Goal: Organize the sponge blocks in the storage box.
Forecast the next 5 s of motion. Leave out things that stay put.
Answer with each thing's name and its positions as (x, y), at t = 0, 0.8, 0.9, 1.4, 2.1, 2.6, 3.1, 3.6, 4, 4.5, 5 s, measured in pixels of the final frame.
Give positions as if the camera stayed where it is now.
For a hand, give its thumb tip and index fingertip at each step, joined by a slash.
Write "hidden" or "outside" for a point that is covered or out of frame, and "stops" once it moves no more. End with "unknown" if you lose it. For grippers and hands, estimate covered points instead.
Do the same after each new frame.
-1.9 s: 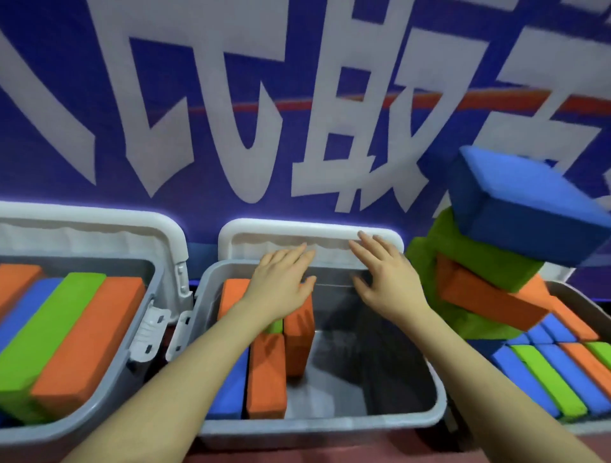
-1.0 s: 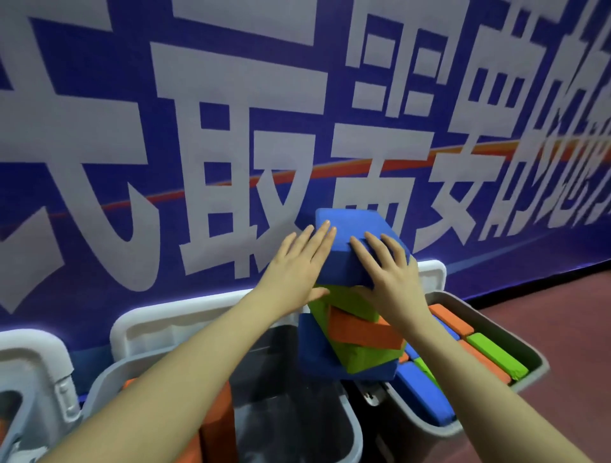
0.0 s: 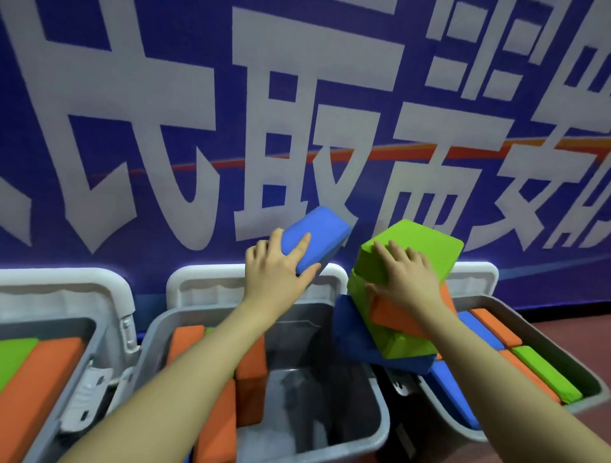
blue sponge block: (313, 241) (243, 233) (205, 243) (134, 365) (150, 377) (255, 377) (245, 381) (248, 389) (262, 407) (257, 416) (256, 425)
green sponge block: (411, 253) (320, 213) (280, 225) (200, 345) (220, 352) (307, 361) (297, 378) (300, 396) (301, 401) (290, 409) (286, 411)
left hand: (314, 265)/(303, 243) (248, 248)/(235, 229) (212, 258)/(199, 238) (141, 356)/(133, 341) (159, 349)/(151, 306) (257, 354)/(247, 331) (269, 379)/(259, 344) (274, 398)/(264, 364) (273, 423)/(267, 394) (259, 426)/(261, 404) (260, 388)/(256, 361)
right hand: (365, 278)/(377, 236) (309, 231)/(329, 187) (273, 243)/(294, 198) (192, 325)/(224, 282) (214, 359)/(222, 308) (292, 359)/(303, 318) (286, 383)/(299, 345) (290, 408)/(304, 371) (290, 413)/(302, 376) (274, 422)/(283, 382) (269, 425)/(276, 384)

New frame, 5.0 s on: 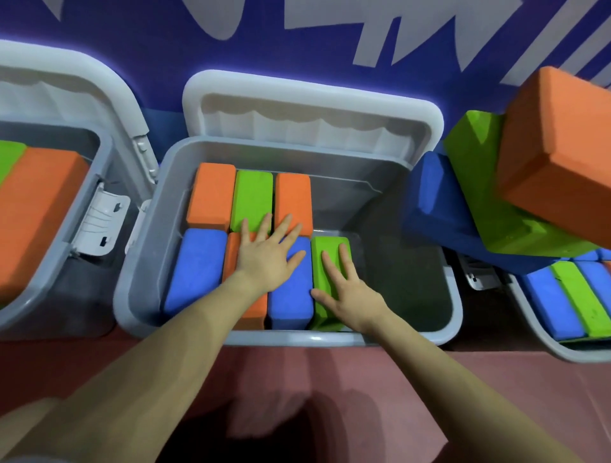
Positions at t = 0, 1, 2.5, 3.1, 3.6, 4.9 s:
orange sponge block: (563, 153) (563, 153) (520, 90) (411, 154) (355, 111) (222, 193)
green sponge block: (501, 205) (501, 205) (501, 205) (528, 181) (512, 134) (313, 205)
left hand: (302, 249)/(300, 219) (317, 235)/(312, 195) (546, 143)/outside (453, 180)/(432, 147) (380, 127)/(359, 90) (226, 194)/(217, 119)
right hand: (310, 291)/(322, 249) (352, 254)/(356, 217) (610, 158)/outside (487, 281)/(504, 213) (490, 161)/(536, 70) (295, 222)/(319, 147)

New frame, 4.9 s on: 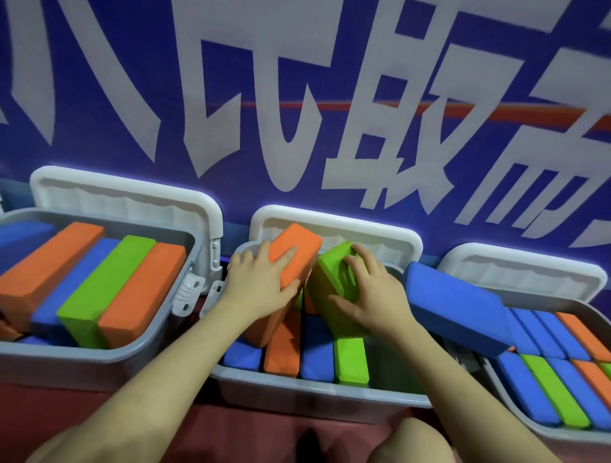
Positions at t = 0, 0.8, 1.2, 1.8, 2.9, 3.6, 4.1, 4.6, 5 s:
orange sponge block: (284, 277) (357, 248) (355, 256) (350, 264) (342, 286) (355, 291) stops
green sponge block: (339, 286) (410, 259) (402, 257) (383, 276) (365, 297) (380, 311) stops
blue sponge block: (456, 308) (456, 308) (456, 308) (456, 308) (456, 308) (456, 308) (453, 310) (442, 292) (387, 246)
left hand: (298, 275)/(293, 239) (365, 251)/(348, 229) (363, 260)/(343, 247) (362, 269)/(354, 244) (344, 306)/(346, 291) (359, 310)/(362, 286) (425, 312)/(428, 278) (416, 298)/(425, 272) (375, 260)/(380, 238)
right hand: (330, 295)/(344, 256) (411, 253)/(430, 229) (397, 246)/(412, 223) (374, 282)/(385, 257) (356, 303)/(366, 287) (384, 293)/(389, 278) (431, 328)/(447, 294) (429, 308)/(445, 285) (378, 269)/(396, 246)

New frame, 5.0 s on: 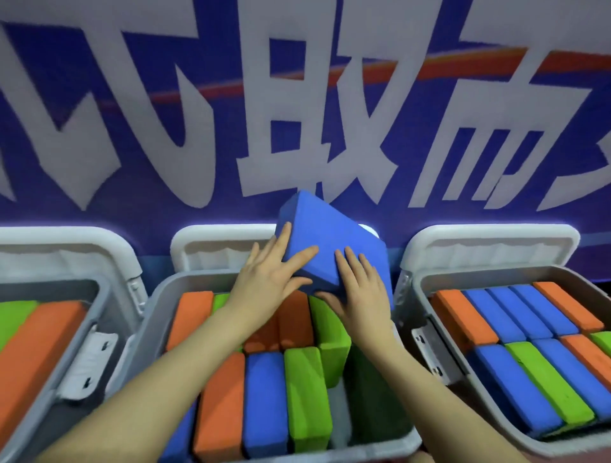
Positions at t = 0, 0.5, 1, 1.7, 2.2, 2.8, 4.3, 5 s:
blue sponge block: (334, 250) (312, 277) (323, 280) (337, 295) (363, 349) (347, 381) (342, 390) (342, 390)
left hand: (308, 281)/(311, 250) (291, 303)/(292, 257) (308, 291)/(309, 248) (335, 305)/(328, 270) (368, 355)/(350, 322) (349, 407)/(335, 378) (304, 365)/(302, 345) (306, 358)/(307, 328)
right hand: (316, 290)/(337, 254) (307, 308)/(326, 266) (320, 306)/(334, 252) (345, 316)/(348, 261) (381, 367)/(377, 308) (367, 434)/(363, 396) (324, 342)/(327, 318) (321, 342)/(324, 317)

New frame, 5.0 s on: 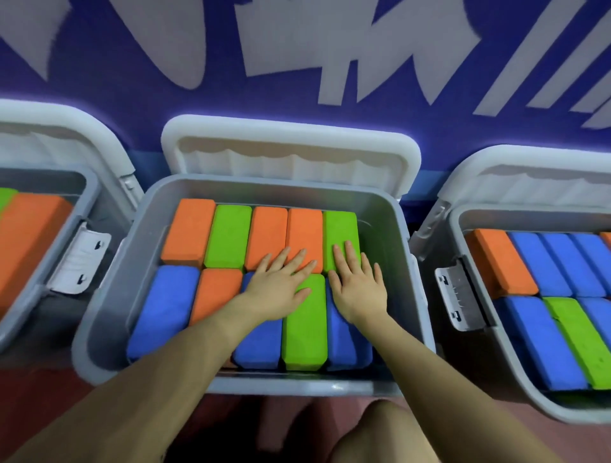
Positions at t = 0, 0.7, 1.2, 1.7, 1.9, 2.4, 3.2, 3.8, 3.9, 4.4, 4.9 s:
green sponge block: (6, 198) (6, 198) (6, 198) outside outside outside outside (30, 187) (32, 186) (31, 181) (34, 173)
orange sponge block: (29, 250) (29, 250) (29, 250) (25, 255) (28, 252) (21, 252) outside (104, 226) (101, 227) (113, 218) (122, 212)
left hand: (311, 284)/(316, 254) (99, 279)/(114, 254) outside outside outside outside outside (22, 253)/outside (17, 242)/outside (34, 252)/(3, 193) (32, 247)/(19, 197)
right hand: (330, 270)/(336, 244) (158, 276)/(174, 248) outside outside outside outside outside (69, 259)/(104, 234) (56, 259)/(102, 237) (32, 275)/(127, 232) (51, 272)/(110, 233)

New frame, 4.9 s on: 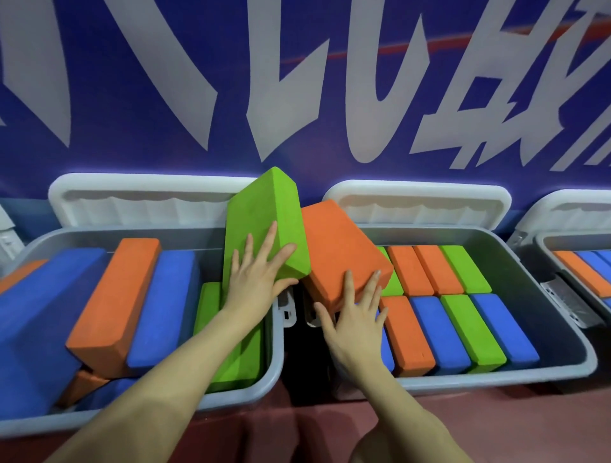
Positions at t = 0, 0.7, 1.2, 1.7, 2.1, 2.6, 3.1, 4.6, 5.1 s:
green sponge block: (266, 229) (262, 203) (297, 234) (306, 239) (294, 272) stops
orange sponge block: (342, 253) (312, 273) (249, 286) stops
blue sponge block: (43, 327) (43, 327) (43, 327) (43, 327) (43, 327) (43, 327) (38, 325) (128, 103) (275, 153)
orange sponge block: (115, 304) (115, 304) (115, 304) (115, 304) (115, 304) (115, 304) (110, 302) (179, 191) (308, 253)
left hand: (294, 284)/(292, 245) (275, 287)/(288, 240) (279, 286)/(279, 228) (288, 313)/(290, 262) (189, 306)/(189, 274) (30, 343)/outside (15, 349)/(12, 320) (133, 161)/(129, 131) (301, 237)/(325, 160)
right hand: (317, 301)/(349, 268) (321, 305)/(323, 272) (292, 295)/(314, 238) (318, 290)/(326, 261) (224, 293)/(237, 269) (81, 364)/(85, 306) (101, 328)/(86, 297) (190, 210)/(211, 134) (320, 268)/(353, 211)

